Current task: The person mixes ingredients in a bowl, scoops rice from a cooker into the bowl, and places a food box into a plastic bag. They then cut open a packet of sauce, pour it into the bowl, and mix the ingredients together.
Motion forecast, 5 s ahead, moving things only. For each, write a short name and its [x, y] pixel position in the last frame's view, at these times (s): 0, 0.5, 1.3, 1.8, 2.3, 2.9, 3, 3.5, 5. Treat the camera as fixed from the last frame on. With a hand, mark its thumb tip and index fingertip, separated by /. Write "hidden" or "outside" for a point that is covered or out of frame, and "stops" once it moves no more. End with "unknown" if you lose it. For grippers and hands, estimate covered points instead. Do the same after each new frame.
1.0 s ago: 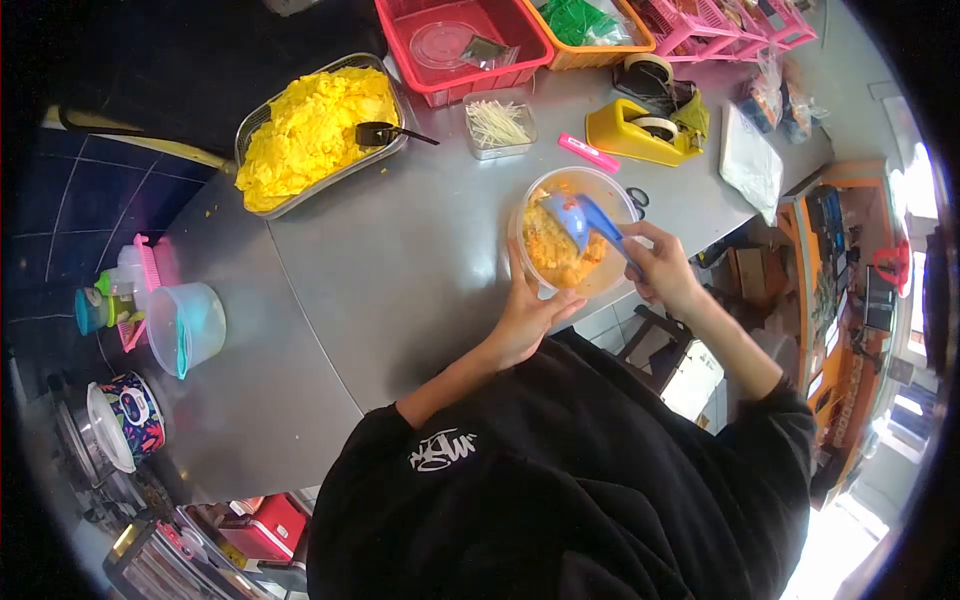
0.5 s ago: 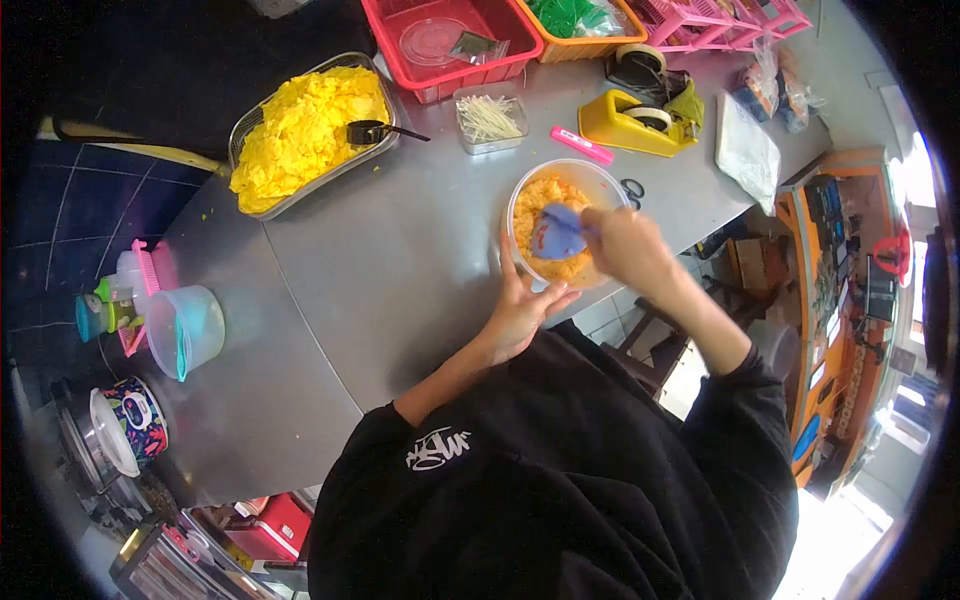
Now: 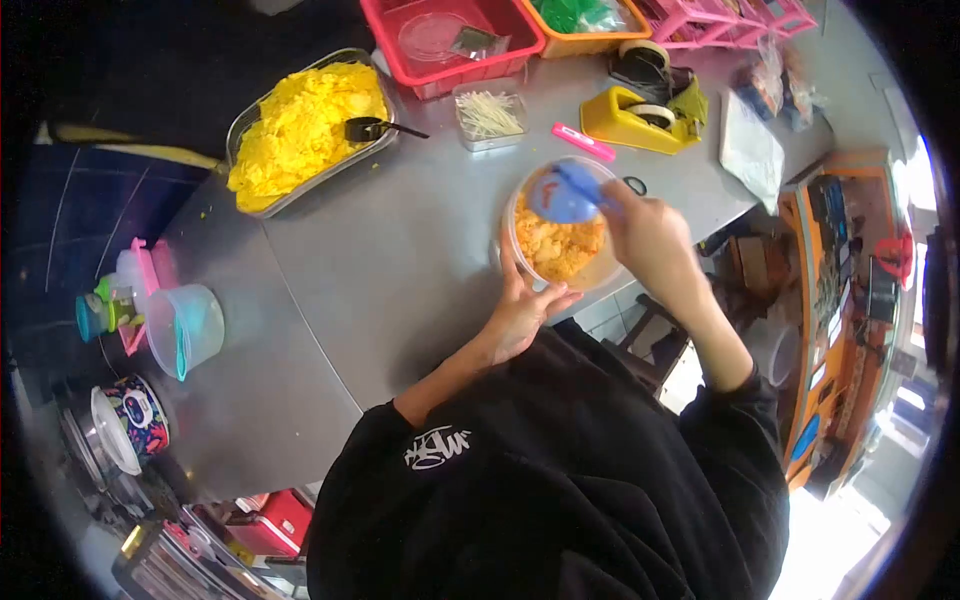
blue plastic rice paddle: [573, 192] [582, 237] [577, 199] [583, 248] [583, 247] [565, 227] [566, 228] [588, 229] [584, 201]
left hand: [561, 282]/[518, 228] [564, 283]/[523, 225] [558, 274]/[519, 225] [566, 280]/[516, 228] [562, 280]/[520, 227] [566, 271]/[533, 224] stops
right hand: [605, 221]/[601, 206] [615, 229]/[620, 230] [623, 239]/[617, 215] [616, 242]/[616, 236] [615, 234]/[614, 226] [597, 228]/[595, 233] [604, 230]/[600, 239] [621, 253]/[615, 234] [630, 219]/[624, 207]

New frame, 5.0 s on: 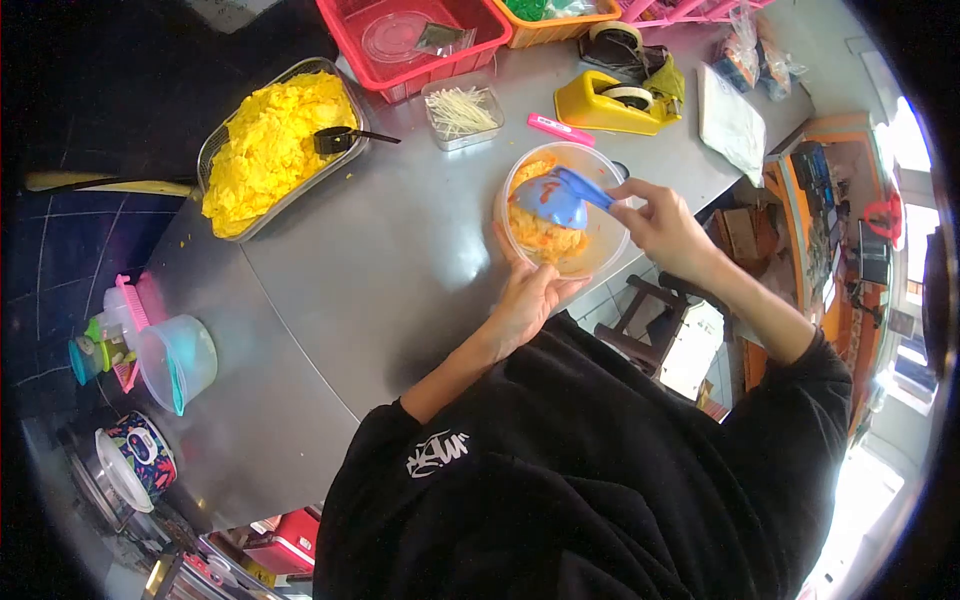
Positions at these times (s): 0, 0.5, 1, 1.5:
clear plastic bowl of orange rice: [566, 211] [570, 215] [577, 224] [590, 204]
blue plastic rice paddle: [567, 193] [564, 215] [589, 243] [619, 213]
left hand: [557, 268]/[522, 220] [563, 271]/[508, 222] [568, 276]/[520, 230] [480, 204]/[417, 160]
right hand: [617, 208]/[609, 196] [594, 213]/[594, 207] [612, 240]/[611, 250] [651, 239]/[647, 222]

